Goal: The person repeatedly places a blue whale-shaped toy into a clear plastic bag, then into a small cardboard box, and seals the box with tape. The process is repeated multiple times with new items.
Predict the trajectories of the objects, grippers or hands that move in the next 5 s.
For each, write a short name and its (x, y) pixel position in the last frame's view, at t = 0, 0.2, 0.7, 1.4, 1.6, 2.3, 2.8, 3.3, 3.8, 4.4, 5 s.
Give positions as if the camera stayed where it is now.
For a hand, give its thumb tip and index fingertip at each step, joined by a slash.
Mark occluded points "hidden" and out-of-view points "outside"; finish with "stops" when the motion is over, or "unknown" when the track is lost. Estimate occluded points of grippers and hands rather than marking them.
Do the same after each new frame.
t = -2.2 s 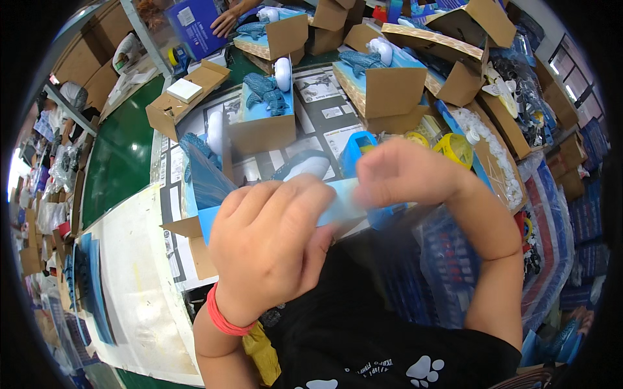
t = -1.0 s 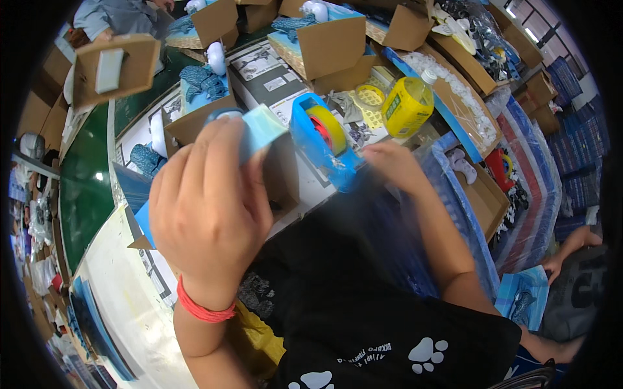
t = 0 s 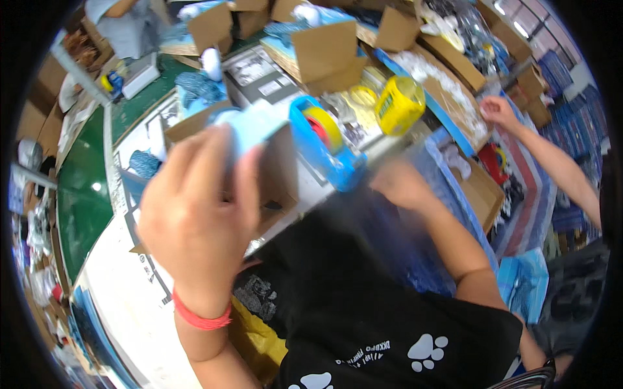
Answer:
blue cardboard display box with whale toy: (243, 160) (245, 157) (242, 162) (249, 160) (252, 165) (226, 174) (255, 171) (283, 203) (281, 257) (214, 185) (216, 176)
strip of clear tape: (348, 153) (347, 153) (281, 118) (290, 124) (280, 123) hidden hidden hidden hidden hidden hidden
left hand: (245, 149)/(227, 129) (253, 149)/(226, 134) (264, 142)/(226, 129) (256, 154)/(263, 118) (247, 149)/(264, 116) (269, 128)/(252, 133) (230, 260)/(122, 189) (246, 280)/(187, 236) (262, 316)/(243, 318) (212, 233)/(199, 228) (226, 216)/(201, 206)
right hand: (370, 181)/(377, 181) (354, 149)/(360, 153) (278, 120)/(291, 127) (297, 128)/(298, 139) (284, 130)/(287, 127) (318, 124)/(293, 72) (303, 108)/(256, 91) (340, 134)/(330, 103) (481, 183)/(483, 182) (423, 211)/(426, 213) (421, 208)/(421, 207)

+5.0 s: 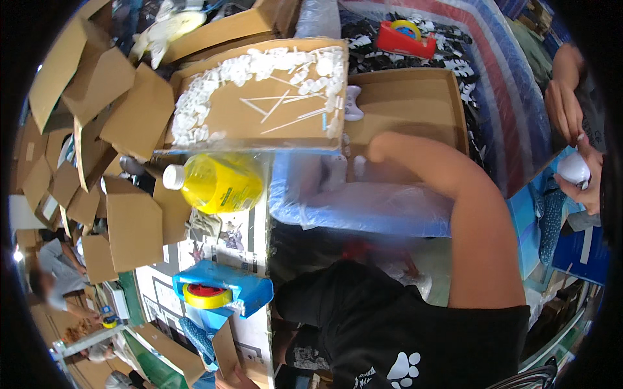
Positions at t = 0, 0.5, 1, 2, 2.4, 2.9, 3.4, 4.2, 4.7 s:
white toy remote control: hidden (427, 119) (278, 369) (268, 383) (263, 380) (278, 375) (257, 374) (268, 376) (267, 379)
left hand: (236, 364)/(221, 370) (278, 370)/(256, 369) (296, 385)/(276, 355) (283, 386)/(280, 386) (276, 385)/(271, 378) (290, 381)/(291, 376) (272, 380)/(274, 375) (269, 386)/(272, 378) (266, 380)/(242, 380)
right hand: (379, 171)/(379, 164) (441, 166)/(451, 144) (251, 264)/(249, 244) outside (278, 379)/(269, 385) (295, 387)/(286, 388) outside/(280, 371) (288, 383)/(290, 370) outside/(270, 387)

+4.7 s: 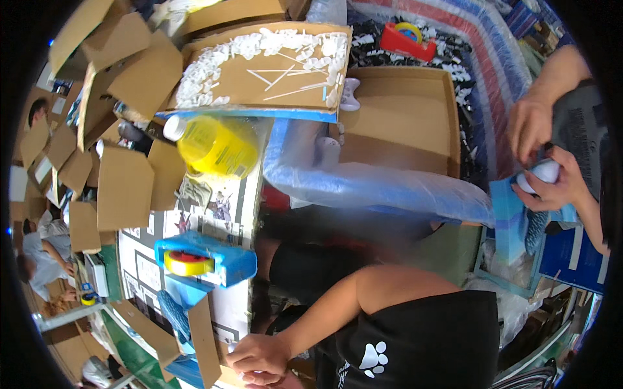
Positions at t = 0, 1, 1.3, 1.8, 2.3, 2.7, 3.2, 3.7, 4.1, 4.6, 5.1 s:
blue cardboard display box with whale toy: (190, 326) (190, 326) (190, 326) (196, 324) (199, 322) stops
white toy remote control: (243, 365) outside (172, 326) (194, 322) (195, 316) (195, 315) (199, 319) (203, 317) stops
small white plastic fastener: (248, 359) (237, 339) (250, 295) hidden hidden hidden hidden hidden hidden hidden hidden
left hand: (242, 365)/(217, 364) outside (191, 332)/(154, 321) (202, 331)/(188, 308) (204, 333)/(192, 306) (205, 333)/(193, 305) (221, 341)/(197, 311) (220, 330)/(194, 306) (226, 335)/(196, 305) stops
right hand: (243, 376)/(246, 371) (232, 342)/(236, 344) (235, 288)/(247, 291) (234, 307)/(237, 309) (230, 313)/(231, 310) (230, 314)/(232, 309) (221, 312)/(232, 323) (230, 313)/(225, 302) (225, 302)/(229, 309) (227, 311)/(228, 307) (224, 308)/(228, 300)

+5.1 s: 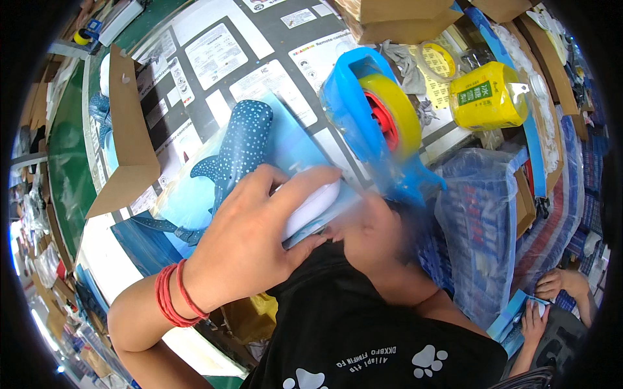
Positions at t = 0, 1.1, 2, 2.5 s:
blue cardboard display box with whale toy: (238, 182) (238, 183) (238, 193) (225, 211)
white toy remote control: (310, 201) (312, 200) (317, 197) (289, 207)
left hand: (307, 244)/(330, 176) (307, 242)/(332, 178) (309, 227)/(331, 168) (290, 237)/(304, 175)
right hand: (332, 206)/(339, 198) (330, 205)/(339, 192) (334, 202)/(350, 195) (318, 188)/(309, 206)

